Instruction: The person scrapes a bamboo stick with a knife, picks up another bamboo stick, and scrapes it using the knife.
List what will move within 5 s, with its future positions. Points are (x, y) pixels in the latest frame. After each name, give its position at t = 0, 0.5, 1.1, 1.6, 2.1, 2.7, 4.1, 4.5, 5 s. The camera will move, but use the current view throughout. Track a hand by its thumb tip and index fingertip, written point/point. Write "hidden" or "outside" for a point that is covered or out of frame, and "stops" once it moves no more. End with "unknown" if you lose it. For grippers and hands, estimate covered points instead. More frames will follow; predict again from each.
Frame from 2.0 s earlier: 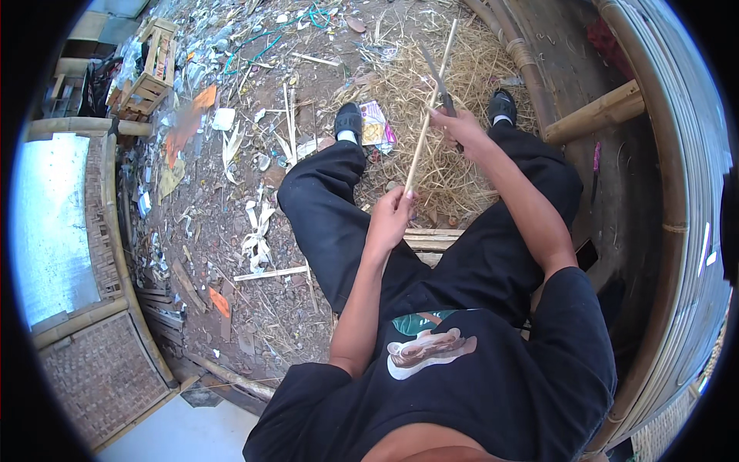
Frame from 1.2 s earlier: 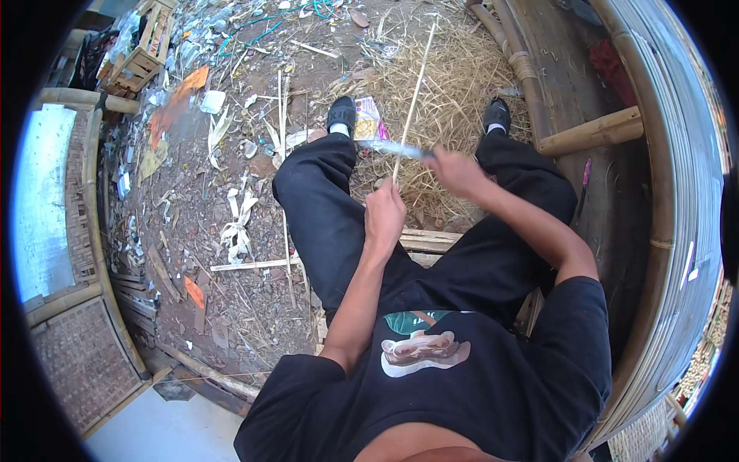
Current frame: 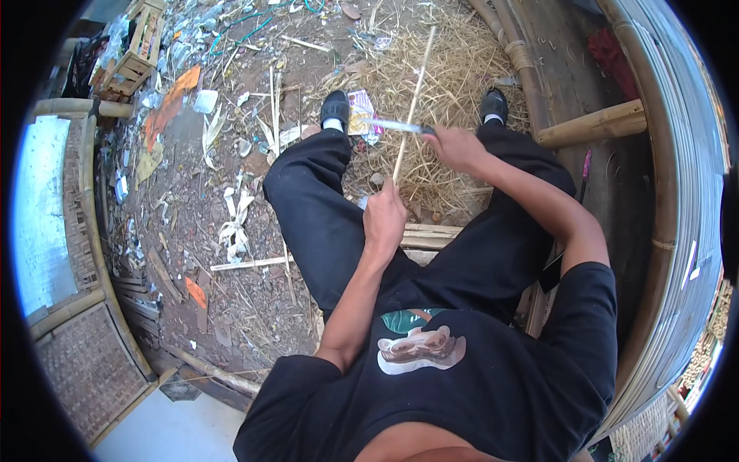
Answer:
knife with black handle: (409, 128) (440, 82) (502, 61) (441, 105) (436, 120) hidden hidden hidden hidden
thin bamboo stick: (410, 115) (420, 113) (408, 116) (252, 148) (262, 179) (297, 192) stops
long wider bamboo stick: (277, 156) (277, 156) (277, 156) (277, 156) (277, 156) (277, 156) (244, 226) (233, 214) (222, 206)
left hand: (397, 191)/(395, 192) (395, 192)/(393, 191) (361, 216)/(362, 210) (282, 221)/(287, 216) (290, 227)/(288, 225) (323, 231)/(314, 226) (307, 237)/(305, 236) (298, 224)/(298, 223) (279, 211)/(275, 204)
right hand: (437, 123)/(448, 128) (449, 100)/(462, 107) (494, 65)/(497, 75) (452, 115)/(466, 116) (436, 130)/(448, 124) (439, 141)/(439, 131) (451, 152)/(448, 145) (447, 152)/(445, 145) (442, 154)/(441, 146)

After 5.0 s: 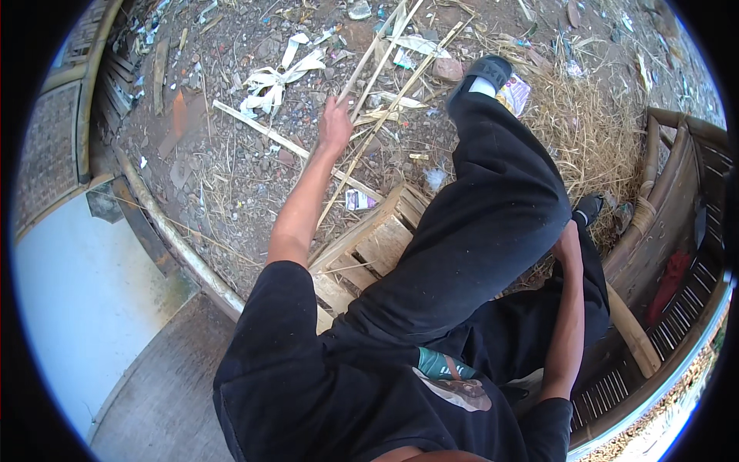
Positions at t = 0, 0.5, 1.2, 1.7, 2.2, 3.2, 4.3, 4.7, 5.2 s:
knife with black handle: hidden (555, 201) (582, 174) (586, 205) (529, 215) (530, 192) (531, 185) (552, 188) (541, 181)
long wider bamboo stick: (341, 102) (371, 126) (521, 265) (547, 353) (555, 369) hidden (566, 330) stops
left hand: (348, 109)/(349, 98) (366, 113)/(368, 97) (411, 185)/(424, 175) (451, 252)/(451, 251) (478, 257)/(466, 264) unknown
right hand: (544, 224)/(547, 215) (552, 210)/(558, 213) (573, 201)/(574, 204) (579, 237)/(568, 233) (535, 246)/(542, 241) (535, 223)/(544, 221) (546, 217)/(543, 214) (550, 216)/(550, 216) (542, 211)/(541, 211)

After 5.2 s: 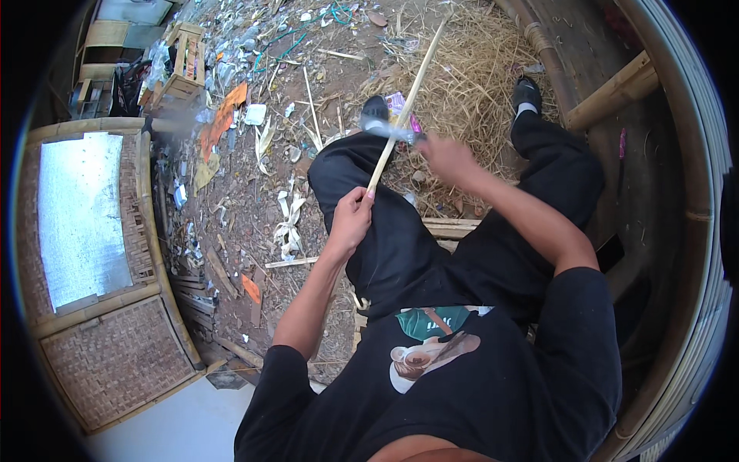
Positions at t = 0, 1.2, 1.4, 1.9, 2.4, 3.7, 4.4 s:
knife with black handle: (398, 134) (460, 64) (470, 60) (445, 72) (411, 106) (404, 137) (414, 134)
long wider bamboo stick: (378, 173) (381, 161) (400, 163) (412, 144) (393, 155) (371, 178) (378, 174)
left hand: (373, 192)/(374, 205) (365, 200)/(365, 216) (375, 208)/(374, 221) (411, 166)/(414, 168) (399, 155)/(395, 151) (401, 148)/(400, 151) (403, 141)/(404, 147)
right hand: (420, 144)/(434, 144) (448, 70)/(440, 92) (443, 77)/(441, 90) (423, 100)/(414, 114) (433, 129)/(446, 135) (435, 157)/(441, 155) (438, 129)/(443, 130)

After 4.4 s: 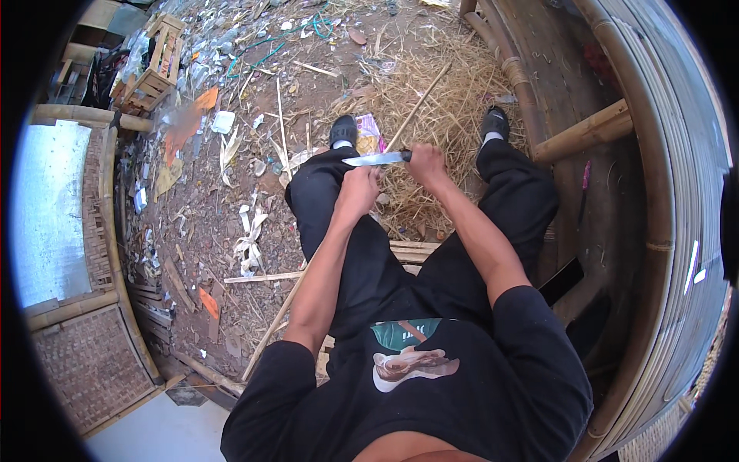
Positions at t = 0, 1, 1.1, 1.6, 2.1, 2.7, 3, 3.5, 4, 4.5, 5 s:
knife with black handle: (385, 158) (376, 154) (395, 136) (410, 126) (374, 165) (388, 149) (385, 148) (391, 137) (412, 130) (419, 140) (458, 94)
long wider bamboo stick: (349, 199) (351, 203) (350, 222) (329, 260) (329, 249) (339, 262) (338, 266) (334, 265) (337, 272) (329, 255) (354, 207)
left hand: (376, 167)/(376, 172) (360, 194)/(361, 200) (359, 208)/(359, 214) (322, 277)/(324, 285) (320, 266)/(325, 272) (332, 283)/(333, 288) (331, 286)/(333, 291) (326, 287)/(329, 295) (324, 296)/(327, 306) (321, 276)/(325, 287) (345, 209)/(336, 208)
right hand: (408, 155)/(414, 157) (403, 161)/(410, 162) (415, 152)/(420, 155) (427, 143)/(432, 147) (404, 176)/(411, 175) (411, 166)/(416, 168) (412, 157)/(418, 159) (414, 152)/(418, 154) (439, 141)/(438, 146) (412, 153)/(419, 153) (434, 101)/(431, 114)

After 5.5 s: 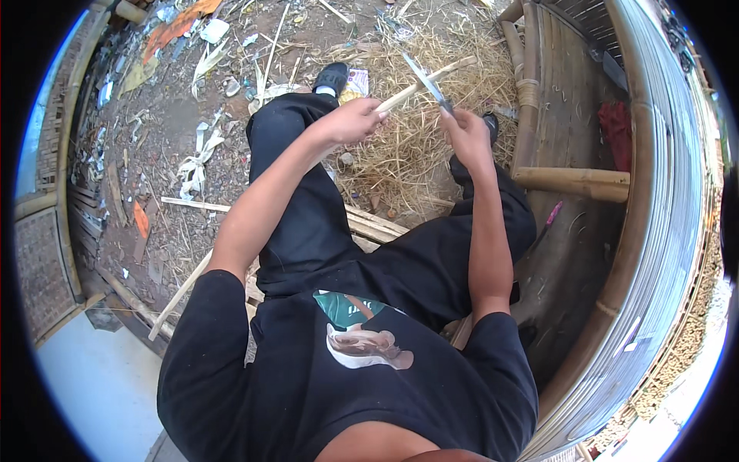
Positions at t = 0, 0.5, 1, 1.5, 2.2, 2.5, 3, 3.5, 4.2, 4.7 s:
knife with black handle: (433, 90) (450, 66) (422, 90) (445, 67) (438, 67) (440, 65) (441, 66) (427, 64) (417, 80) (437, 58)
left hand: (391, 115)/(385, 125) (386, 101)/(385, 111) (384, 105)/(387, 117) (382, 108)/(382, 122) (377, 102)/(375, 117) (377, 105)/(373, 121) (373, 108)/(369, 124) (372, 129)/(342, 140) stops
right hand: (441, 112)/(446, 119) (461, 92)/(474, 106) (452, 101)/(461, 108) (458, 95)/(471, 101) (443, 98)/(454, 109) (445, 99)/(454, 110) (459, 89)/(469, 97) (436, 97)/(448, 107) (416, 94)/(419, 113) (438, 85)/(428, 106)

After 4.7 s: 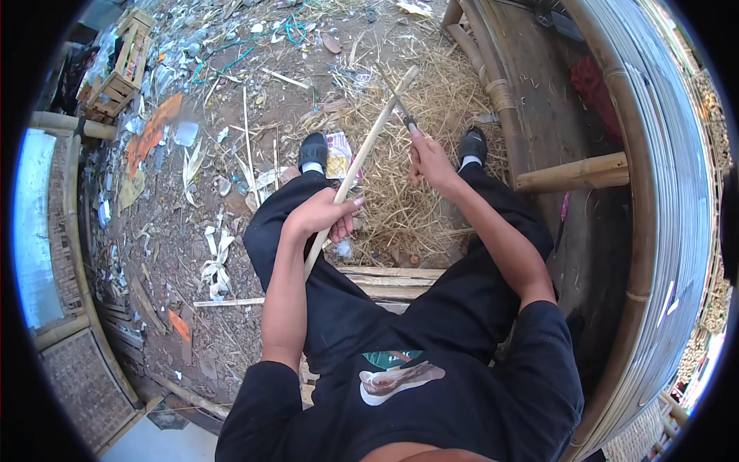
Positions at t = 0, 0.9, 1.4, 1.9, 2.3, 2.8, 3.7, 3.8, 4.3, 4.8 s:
knife with black handle: (401, 106) (405, 114) (404, 104) (356, 157) (395, 100) (400, 106) (345, 158) (345, 161) (336, 174) (342, 180)
left hand: (363, 201)/(348, 226) (360, 204)/(345, 232) (356, 194)/(339, 219) (340, 183)/(341, 194) (343, 185)/(339, 193) (341, 191)/(341, 194) (343, 181)/(343, 190) (343, 181)/(344, 190) (331, 170)/(343, 193) (338, 175)/(344, 201)
right hand: (412, 134)/(410, 157) (411, 138)/(423, 155) (422, 129)/(438, 141) (393, 167)/(413, 169) (413, 125)/(420, 149) (399, 164)/(410, 158) (374, 180)/(387, 169) (373, 180)/(387, 169) (369, 192)/(383, 179) (371, 203)/(385, 190)

